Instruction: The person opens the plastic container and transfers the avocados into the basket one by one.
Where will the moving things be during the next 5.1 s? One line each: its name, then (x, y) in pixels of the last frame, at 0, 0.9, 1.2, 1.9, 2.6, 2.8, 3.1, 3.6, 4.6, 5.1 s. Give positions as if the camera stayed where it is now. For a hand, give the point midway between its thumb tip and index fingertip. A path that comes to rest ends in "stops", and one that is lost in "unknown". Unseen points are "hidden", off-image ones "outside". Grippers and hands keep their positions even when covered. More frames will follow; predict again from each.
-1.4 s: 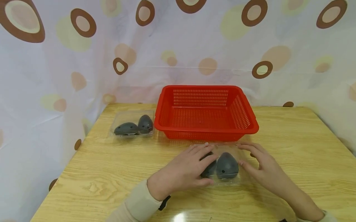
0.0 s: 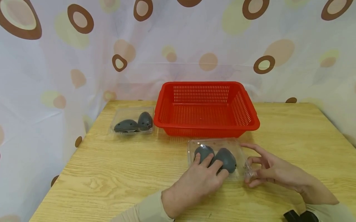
clear plastic clamshell container: (219, 160) (218, 160) (217, 160) (215, 162) (213, 161) (213, 160) (213, 157) stops
left hand: (222, 170) (222, 164) (222, 164) (221, 162) (211, 145) (205, 138) (199, 132) (203, 147) (199, 167) (199, 167)
right hand: (249, 156) (246, 156) (245, 157) (243, 159) (242, 159) (242, 160) (242, 162) (241, 163) (240, 167) (228, 159)

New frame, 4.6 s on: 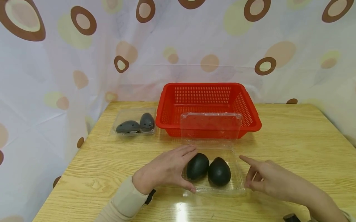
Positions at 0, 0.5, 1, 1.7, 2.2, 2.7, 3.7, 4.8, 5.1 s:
dark green avocado: (219, 172) (219, 172) (221, 172) (220, 172) (220, 172) (224, 167) (249, 154) (247, 112) (238, 113)
right hand: (242, 168) (229, 160) (215, 171) (213, 169) (214, 167) (217, 161) (241, 148) (240, 111) (230, 113)

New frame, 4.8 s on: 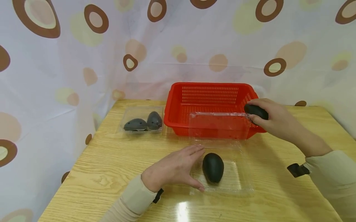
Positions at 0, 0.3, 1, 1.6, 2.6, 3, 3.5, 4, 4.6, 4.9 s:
dark green avocado: (256, 112) (247, 113) (239, 120) (236, 121) stops
right hand: (249, 111) (238, 113) (232, 121) (236, 117) (263, 120) (264, 128) (245, 146) (226, 157) (211, 170) (213, 168)

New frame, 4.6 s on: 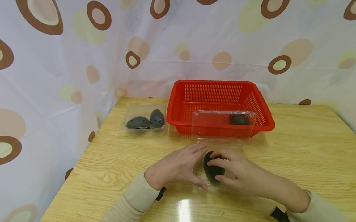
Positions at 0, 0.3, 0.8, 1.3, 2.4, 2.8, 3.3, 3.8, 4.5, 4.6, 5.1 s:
dark green avocado: (214, 166) (218, 165) (221, 167) (224, 167) (238, 168) (246, 166) (260, 162) (277, 147) (273, 123) (272, 121) (262, 110)
right hand: (214, 169) (216, 167) (215, 170) (216, 172) (228, 171) (234, 169) (247, 163) (262, 149) (262, 125) (261, 123) (254, 112)

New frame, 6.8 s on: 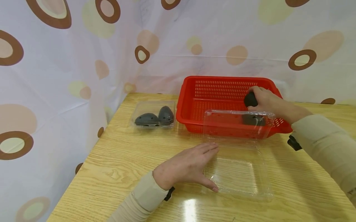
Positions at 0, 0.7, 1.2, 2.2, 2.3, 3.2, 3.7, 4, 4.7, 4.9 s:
dark green avocado: (252, 100) (250, 102) (251, 105) (255, 112) stops
right hand: (249, 101) (247, 104) (246, 106) (255, 106) (256, 106) (280, 114) (289, 124) (292, 134) (260, 161) (253, 164)

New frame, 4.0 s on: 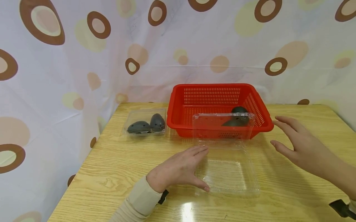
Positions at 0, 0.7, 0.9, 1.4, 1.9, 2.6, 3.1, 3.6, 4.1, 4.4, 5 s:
clear plastic clamshell container: (225, 160) (225, 160) (225, 160) (222, 159) (222, 158) (222, 158) (230, 159) (241, 161) (251, 161) (260, 162) (277, 164)
right hand: (271, 131) (245, 157) (239, 161) (236, 164) (235, 164) (237, 164) (245, 166) (255, 165) (265, 165) (272, 166) (288, 167)

